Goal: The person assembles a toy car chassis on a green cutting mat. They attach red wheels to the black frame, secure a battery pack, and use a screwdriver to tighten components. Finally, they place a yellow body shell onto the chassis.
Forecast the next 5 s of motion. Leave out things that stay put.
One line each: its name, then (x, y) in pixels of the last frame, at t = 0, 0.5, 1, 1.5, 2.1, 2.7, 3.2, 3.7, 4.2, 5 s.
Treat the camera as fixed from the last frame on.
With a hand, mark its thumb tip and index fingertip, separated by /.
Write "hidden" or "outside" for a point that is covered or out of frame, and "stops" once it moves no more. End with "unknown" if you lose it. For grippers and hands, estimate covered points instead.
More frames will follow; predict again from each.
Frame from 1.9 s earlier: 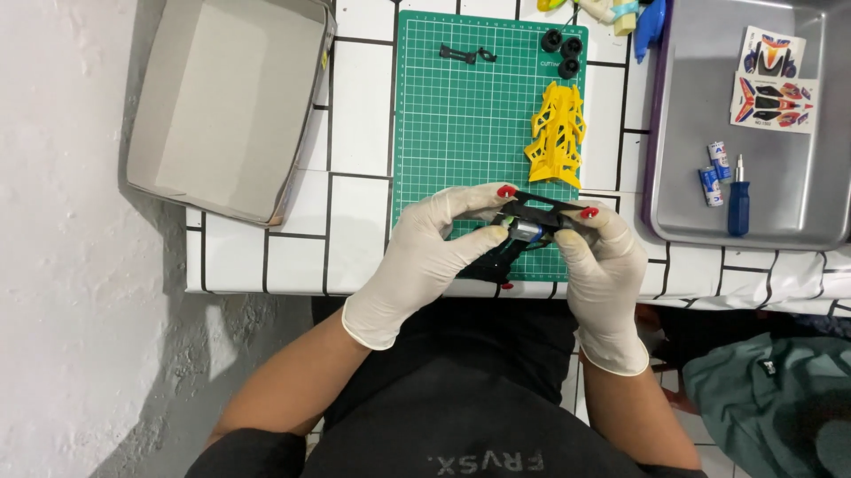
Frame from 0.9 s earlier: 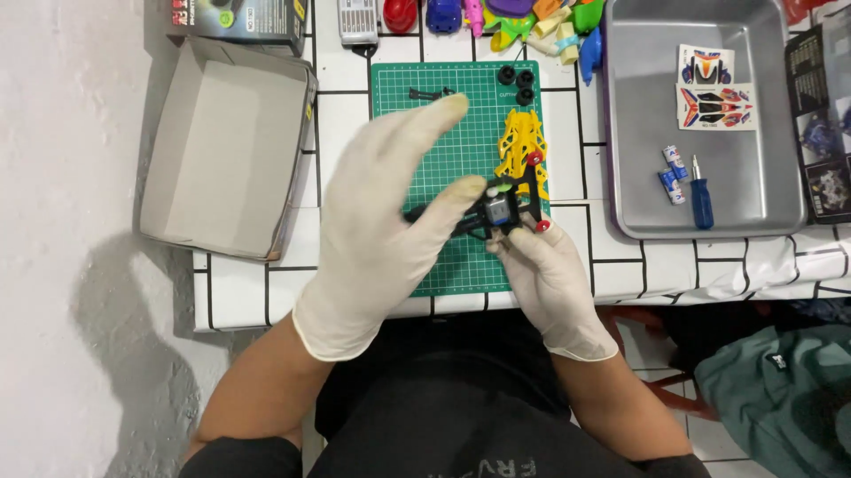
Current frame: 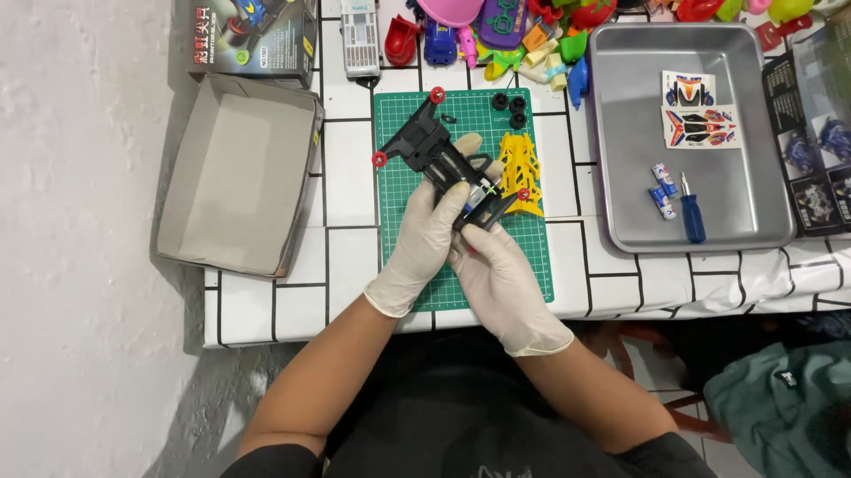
black toy car chassis with red rollers: (448, 166) (406, 119) (430, 123) (431, 125) (424, 124) stops
black toy wheel: (517, 119) (517, 119) (514, 120) (522, 112) (476, 142) (472, 150) (470, 153) stops
left hand: (491, 176)/(497, 152) (409, 105)/(435, 86) (452, 118)/(464, 125) (450, 114)/(465, 128) (437, 109)/(452, 124) (435, 106)/(452, 124) (433, 109)/(453, 126) (439, 116)/(460, 128) (439, 118)/(461, 124) (442, 112)/(462, 137)
right hand: (460, 227)/(460, 205) (548, 130)/(539, 118) (513, 119)/(524, 117) (517, 119)/(530, 95) (467, 162)/(477, 148) (474, 151)/(478, 151) (472, 156)/(477, 157) (468, 160)/(475, 161) stops

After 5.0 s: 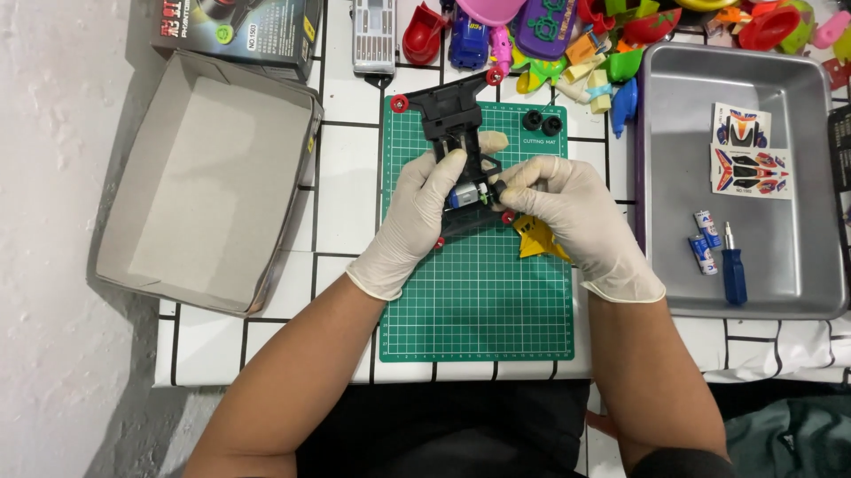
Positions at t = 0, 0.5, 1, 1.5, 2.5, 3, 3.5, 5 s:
black toy car chassis with red rollers: (459, 158) (461, 159) (461, 158) (458, 153) (457, 154) (457, 155) (460, 174) (459, 238)
black toy wheel: (500, 189) (498, 190) (497, 189) (501, 185) (502, 191) (502, 191) (491, 213) (483, 275)
black toy wheel with metal axle: (551, 125) (551, 125) (551, 125) (551, 125) (551, 125) (551, 125) (551, 125) (590, 138)
left hand: (492, 146)/(509, 178) (494, 145)/(513, 175) (494, 141)/(513, 174) (478, 147)/(501, 145) (481, 137)/(499, 143) (483, 139)/(501, 145) (485, 172)/(474, 151) (449, 243)/(439, 214)
right hand: (492, 196)/(503, 199) (490, 198)/(499, 199) (491, 198)/(500, 200) (496, 210)/(495, 175) (523, 185)/(503, 141) (527, 192)/(502, 145) (582, 147)/(570, 125) (587, 142)/(617, 102)

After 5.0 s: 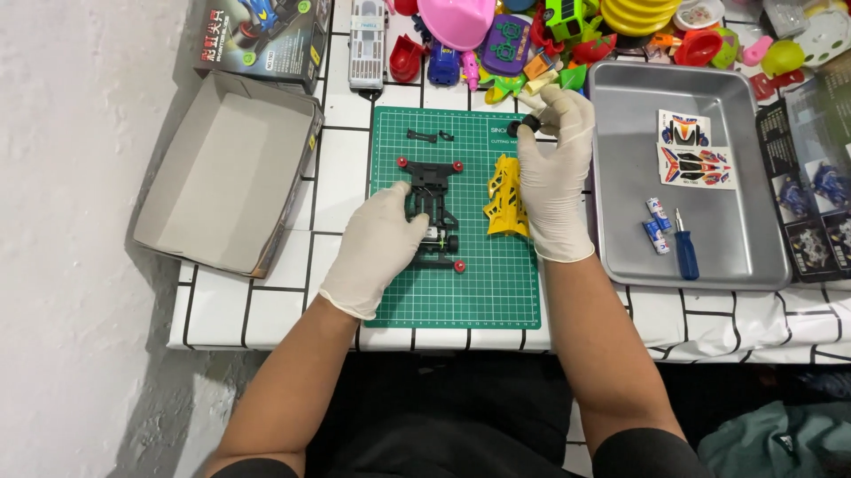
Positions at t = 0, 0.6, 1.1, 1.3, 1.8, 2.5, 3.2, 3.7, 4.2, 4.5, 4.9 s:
black toy car chassis with red rollers: (431, 212) (432, 203) (436, 201) (435, 201) (432, 197) (408, 166) (409, 167) (410, 167) (420, 173) (421, 174) (428, 175)
black toy wheel: (452, 244) (444, 240) (447, 238) (447, 240) (440, 236) (427, 201) (427, 206) (426, 206) (435, 212) (438, 213) (444, 215)
black toy wheel with metal axle: (531, 123) (481, 159) (480, 154) (480, 152) (479, 147) (496, 147) (487, 152) (485, 148) (481, 150) (477, 154) (474, 154)
left hand: (421, 213)/(415, 194) (425, 198)/(420, 183) (426, 195)/(424, 175) (429, 197)/(426, 179) (426, 191)/(419, 174) (403, 158)/(401, 136) (406, 157)/(406, 134) (400, 157)/(399, 136) (419, 165)/(419, 139) (420, 172)/(421, 143) (429, 172)/(427, 142)
right hand: (529, 127)/(542, 90) (476, 165)/(459, 151) (449, 182)/(449, 145) (450, 180)/(449, 144) (475, 157)/(472, 135) (482, 153)/(483, 134) (471, 158)/(472, 140) (475, 152)/(473, 134) (471, 160)/(474, 131) (469, 161)/(473, 140) (465, 160)/(473, 144)

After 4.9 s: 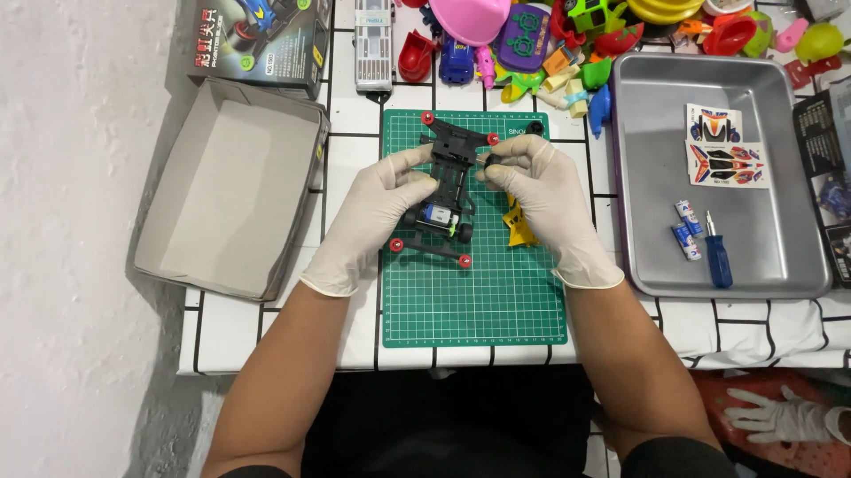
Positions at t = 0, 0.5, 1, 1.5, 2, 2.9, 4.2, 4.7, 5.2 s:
black toy car chassis with red rollers: (447, 190) (450, 190) (452, 186) (507, 168) (612, 125) (516, 166) (499, 186) stops
black toy wheel: (465, 232) (468, 234) (472, 229) (525, 212) (600, 180) (540, 206) (523, 221) stops
black toy wheel with metal axle: (493, 162) (490, 161) (487, 154) (542, 133) (668, 106) (554, 126) (536, 153) stops
black toy wheel: (535, 127) (535, 127) (535, 127) (533, 128) (532, 128) (455, 141) (461, 157) stops
left hand: (450, 189)/(444, 153) (452, 192)/(443, 154) (449, 187)/(440, 150) (512, 171)/(501, 127) (531, 137)/(539, 114) (453, 147)/(459, 117) (473, 170)/(462, 136) (475, 170)/(462, 139) (471, 171)/(459, 147)
right hand: (485, 169)/(492, 150) (485, 166)/(496, 153) (480, 163)/(494, 151) (518, 140)/(538, 133) (642, 108)/(662, 114) (529, 134)/(553, 126) (513, 164)/(540, 157) (510, 166)/(534, 160) (510, 166)/(533, 161)

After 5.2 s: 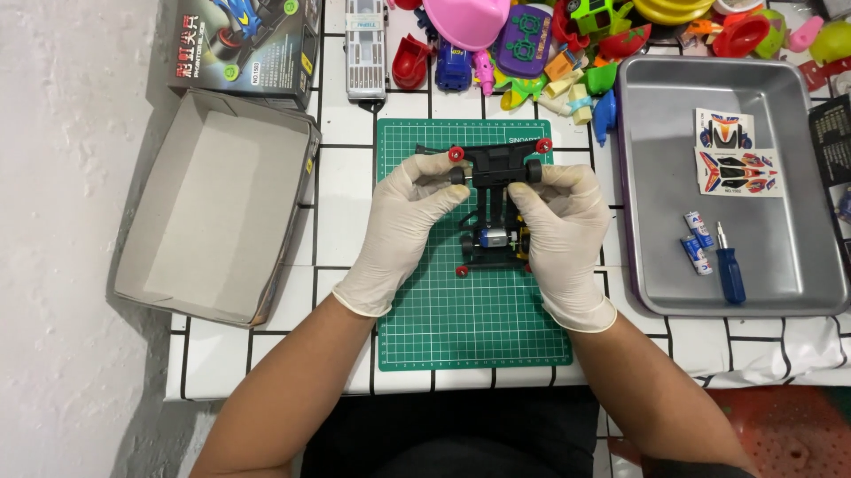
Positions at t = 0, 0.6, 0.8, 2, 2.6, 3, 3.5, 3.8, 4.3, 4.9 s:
black toy car chassis with red rollers: (496, 206) (492, 206) (491, 207) (489, 209) (485, 206) (487, 205) (484, 203) (485, 207) (482, 210) (479, 212)
black toy wheel: (524, 243) hidden hidden (517, 243) (506, 245) stops
black toy wheel with metal axle: (533, 171) (529, 172) (527, 174) (526, 172) (525, 171) (528, 173) (524, 169) (523, 173) (519, 173) (515, 176)
left hand: (470, 190)/(456, 163) (475, 190)/(458, 157) (475, 188)/(456, 158) (483, 195)/(465, 157) (485, 195)/(477, 179) (485, 195)/(477, 182) (483, 191)/(473, 175) (477, 185)/(464, 144) (471, 181)/(468, 162) (476, 183)/(465, 145)
right hand: (511, 183)/(536, 178) (504, 183)/(532, 176) (503, 183)/(531, 177) (498, 184)/(529, 167) (498, 184)/(528, 170) (497, 185)/(558, 153) (503, 180)/(542, 165) (509, 180)/(537, 171) (509, 180)/(532, 171) (497, 188)/(523, 167)

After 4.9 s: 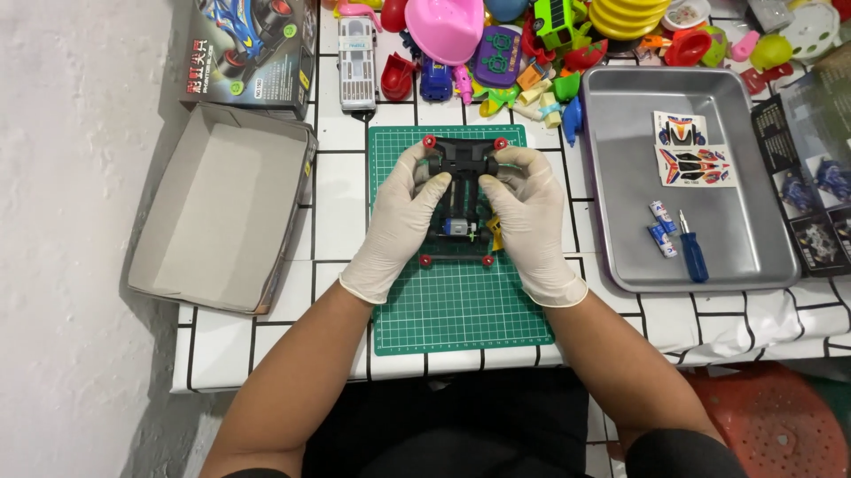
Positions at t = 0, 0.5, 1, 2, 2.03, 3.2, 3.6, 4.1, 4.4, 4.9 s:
black toy car chassis with red rollers: (461, 199) (450, 200) (452, 219) (458, 228) stops
black toy wheel: (484, 232) (471, 236) (475, 250) (483, 256) stops
black toy wheel with metal axle: (492, 166) (478, 170) (472, 187) (478, 194) (478, 194) (480, 197) hidden hidden hidden hidden
black toy wheel: (435, 165) (427, 166) (427, 183) (432, 193) (432, 193) (433, 197) hidden hidden hidden hidden
long black plastic clip: (414, 153) (414, 153) (414, 153) (414, 153) (414, 153) (425, 152) (462, 206) (451, 203) stops
left hand: (458, 173)/(448, 142) (439, 181)/(423, 146) (442, 200)/(417, 161) (448, 223)/(423, 157) (448, 222)/(424, 157) (430, 155)/(431, 148) (451, 203)/(455, 207) (422, 193)/(439, 186) (442, 198)/(450, 197) (448, 205)/(453, 199)
right hand: (477, 177)/(498, 158) (505, 168)/(509, 157) (499, 275)/(503, 230) (512, 254)/(510, 229) (512, 255)/(510, 228) (535, 242)/(537, 213) (470, 220)/(469, 208) stops

